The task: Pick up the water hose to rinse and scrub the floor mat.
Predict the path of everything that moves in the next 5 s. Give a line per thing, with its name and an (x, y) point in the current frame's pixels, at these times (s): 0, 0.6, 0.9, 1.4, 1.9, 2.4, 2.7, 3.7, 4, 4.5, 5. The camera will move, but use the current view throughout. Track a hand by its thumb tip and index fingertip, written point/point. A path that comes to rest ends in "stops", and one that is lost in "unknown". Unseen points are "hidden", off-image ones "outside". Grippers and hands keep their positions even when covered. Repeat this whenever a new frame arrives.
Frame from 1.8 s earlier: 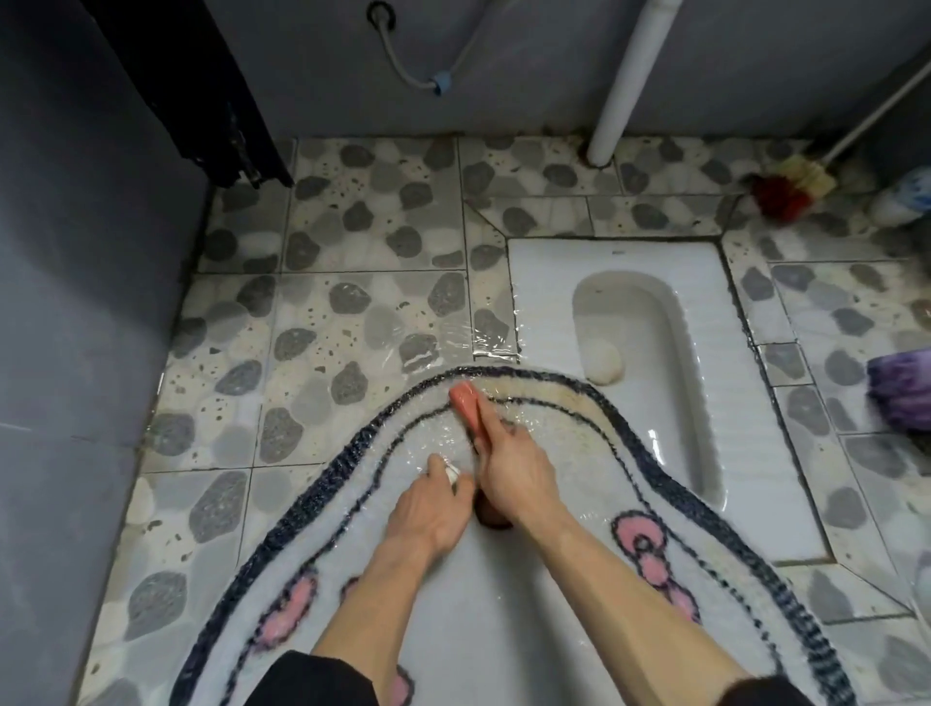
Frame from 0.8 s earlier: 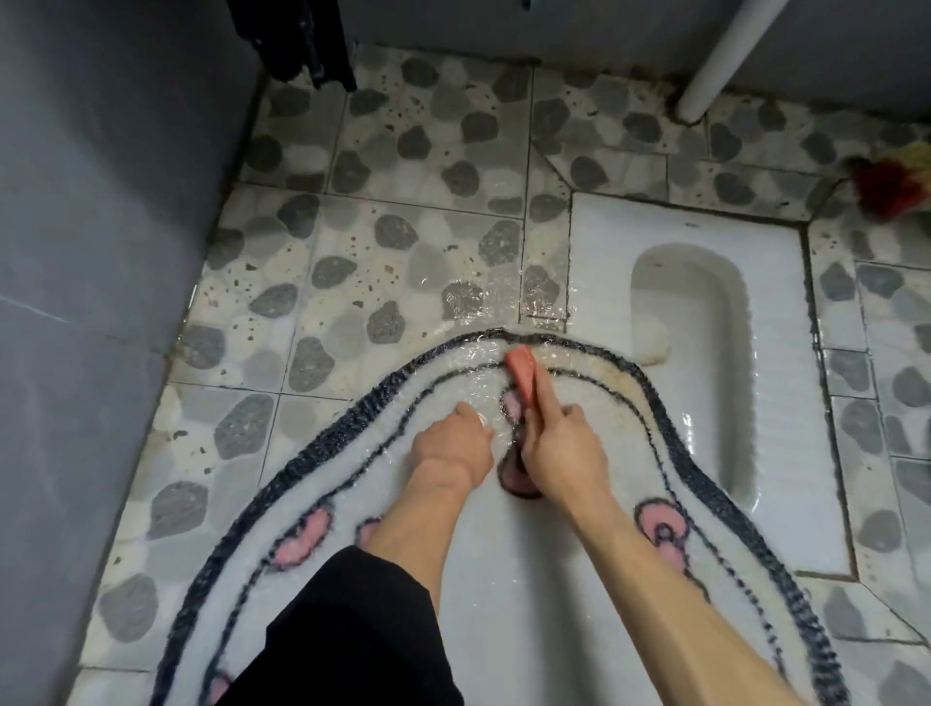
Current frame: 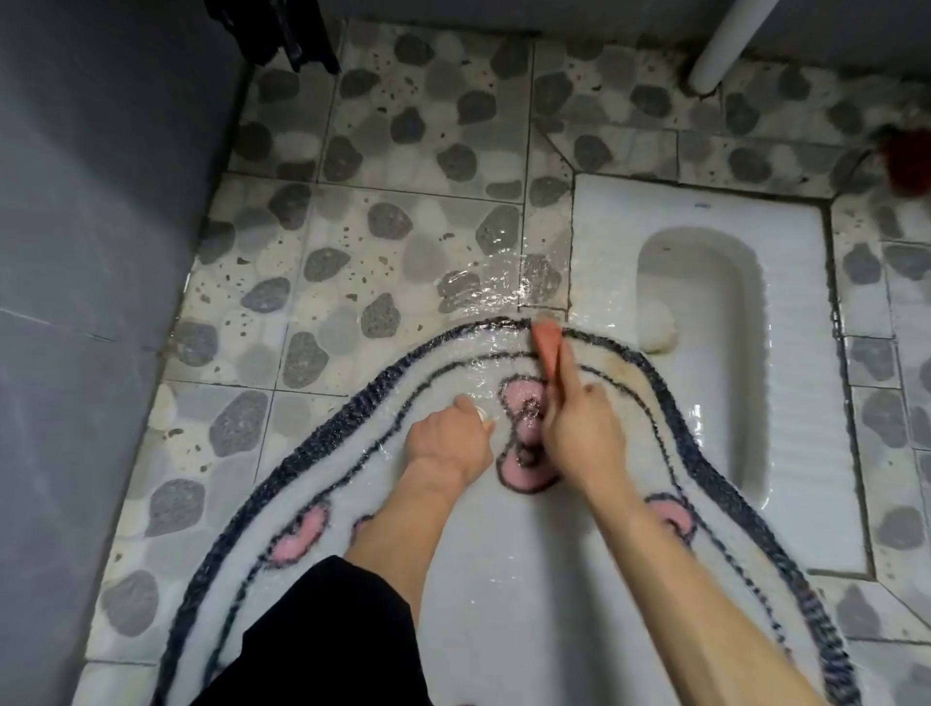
orange scrub brush: (550, 364) (536, 393) (541, 442) (551, 413) (557, 353) (558, 345) (566, 388) (619, 489) (620, 392) (633, 438) (613, 455)
white water hose: (482, 415) (484, 417) (496, 400) (497, 406) (499, 406) (499, 410) (501, 407) (584, 452) stops
left hand: (485, 416)/(460, 409) (481, 420)/(460, 413) (501, 402)/(473, 396) (500, 412)/(474, 405) (494, 411)/(477, 404) (498, 410)/(474, 407) (503, 411)/(479, 409) (579, 452)/(552, 432) stops
right hand: (553, 382)/(564, 331) (544, 407)/(548, 357) (545, 464)/(550, 410) (557, 420)/(563, 371) (562, 369)/(573, 322) (565, 370)/(576, 318) (583, 415)/(590, 362) (619, 508)/(641, 456) (617, 411)/(642, 366) (629, 463)/(655, 414) (609, 471)/(633, 421)

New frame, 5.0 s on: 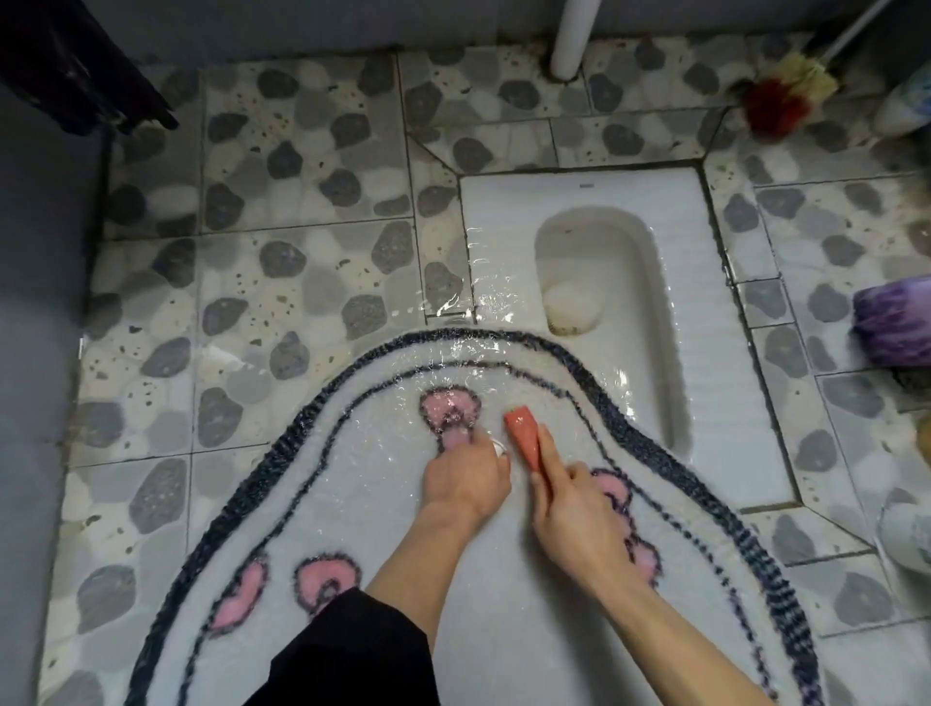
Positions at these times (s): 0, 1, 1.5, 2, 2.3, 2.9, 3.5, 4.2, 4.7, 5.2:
orange scrub brush: (529, 447) (569, 458) (616, 457) (609, 393) (557, 424) (635, 508) (530, 453) (583, 466) (660, 551) (639, 501)
white water hose: (499, 447) (431, 522) (393, 564) stops
Hello Kitty floor mat: (480, 582) (480, 582) (505, 590) (500, 586) (496, 607) (495, 625) (481, 643) (478, 625) (493, 644) (508, 637)
left hand: (504, 448)/(478, 437) (499, 448)/(478, 429) (490, 375)/(493, 342) (435, 353)/(419, 379) (377, 413)/(378, 411) (439, 398)/(416, 395) (412, 404)/(416, 404) (420, 408)/(443, 387) (514, 401)/(462, 374) (574, 468)/(494, 387)
right hand: (529, 463)/(542, 410) (562, 470)/(580, 432) (607, 469)/(622, 436) (595, 406)/(624, 370) (554, 438)/(578, 402) (640, 518)/(647, 478) (539, 469)/(548, 429) (588, 483)/(598, 448) (664, 564)/(669, 524) (642, 513)/(652, 480)

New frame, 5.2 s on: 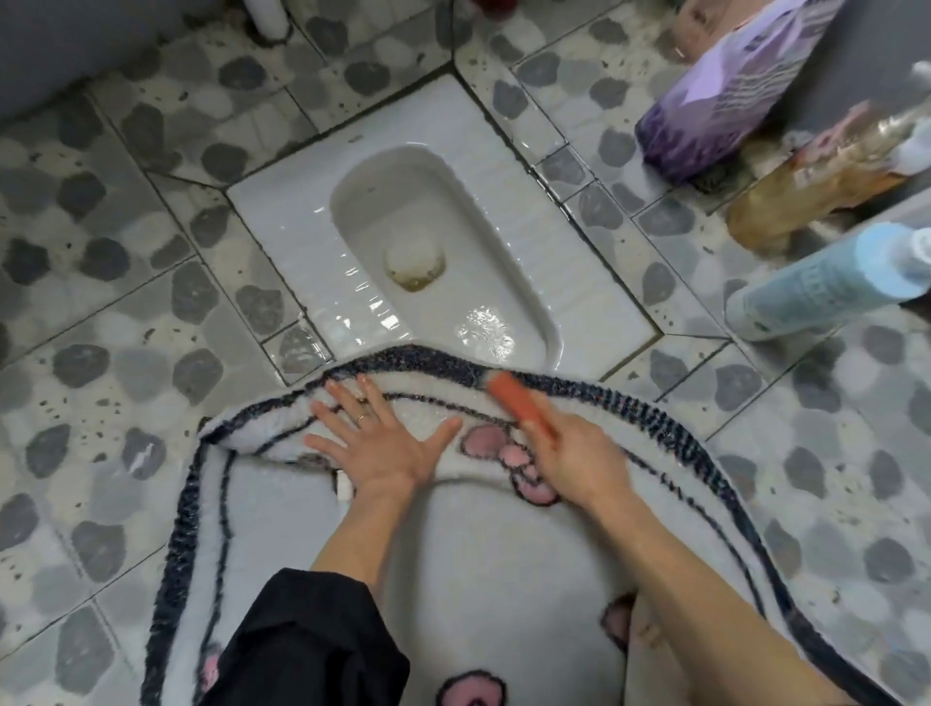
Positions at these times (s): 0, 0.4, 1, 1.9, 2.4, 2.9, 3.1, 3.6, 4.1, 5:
orange scrub brush: (524, 406) (573, 369) (340, 425) (384, 327) (271, 401) (278, 401) (293, 406) (396, 314) outside hidden
white water hose: (345, 486) (337, 534) (325, 607) (306, 470) (270, 648) (278, 659) (267, 657) outside outside hidden
Hello Kitty floor mat: (480, 575) (479, 545) outside stops
left hand: (455, 410)/(355, 375) (446, 358)/(410, 314) (334, 484)/(309, 493) (307, 472)/(300, 470) (212, 536)/(207, 542) (226, 525)/(217, 521) (221, 523)/(214, 532) (165, 537)/(187, 539) outside unknown
right hand: (527, 416)/(530, 382) (570, 378)/(586, 348) (353, 437)/(339, 392) (382, 333)/(384, 293) (272, 419)/(278, 370) (280, 421)/(282, 372) (297, 418)/(291, 375) (396, 340)/(413, 298) outside unknown

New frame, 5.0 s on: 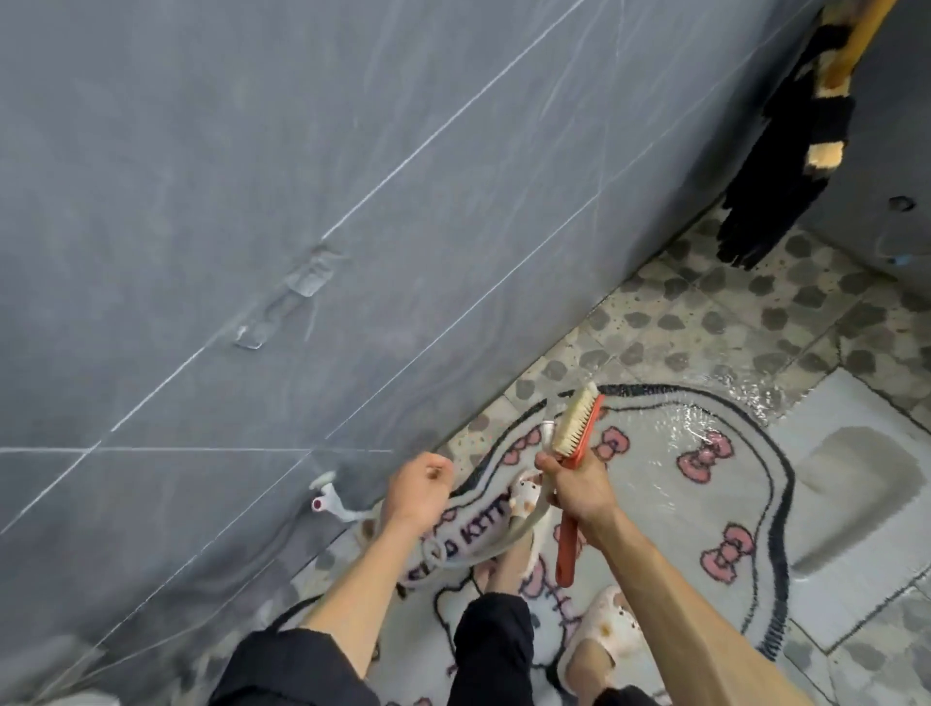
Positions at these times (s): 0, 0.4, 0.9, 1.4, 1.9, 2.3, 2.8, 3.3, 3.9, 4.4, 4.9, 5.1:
orange scrub brush: (573, 466) (474, 513) (446, 558) (473, 561) (525, 551) (503, 570) (494, 551) (499, 548) (523, 549) (523, 527) (555, 572) (632, 618)
white water hose: (473, 556) (372, 585) (342, 582) (317, 579) (399, 541) (417, 560) (422, 546) (457, 545) (450, 547) (414, 554) (398, 520) (398, 520)
left hand: (450, 468)/(454, 470) (332, 531)/(308, 547) (335, 517)/(321, 516) (422, 577)/(432, 532) (413, 523)/(401, 529) (412, 514)/(398, 522) (420, 494)/(408, 495) (445, 498)/(438, 513) (455, 489)/(443, 484) (412, 497)/(408, 483) (484, 515)/(486, 503) (540, 508)/(549, 494)
right hand: (539, 457)/(544, 456) (444, 509)/(453, 506) (422, 539)/(427, 540) (448, 534)/(446, 537) (501, 533)/(504, 537) (486, 559)/(490, 566) (479, 543)/(489, 546) (486, 540)/(496, 544) (511, 540)/(522, 543) (525, 535)/(529, 530) (547, 577)/(556, 587) (613, 630)/(622, 629)

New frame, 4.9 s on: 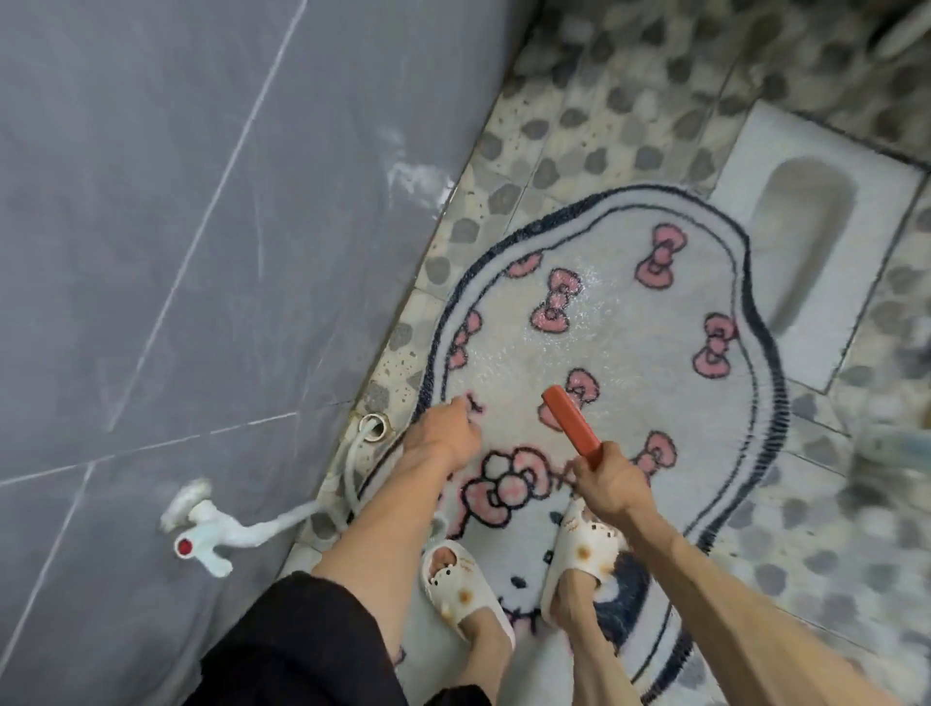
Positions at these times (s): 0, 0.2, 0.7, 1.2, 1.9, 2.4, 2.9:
orange scrub brush: (585, 444) (765, 435) hidden hidden hidden hidden hidden
left hand: (467, 421)/(461, 407) (574, 341)/(567, 324) unknown
right hand: (578, 456)/(592, 462) (750, 466)/(754, 458) unknown

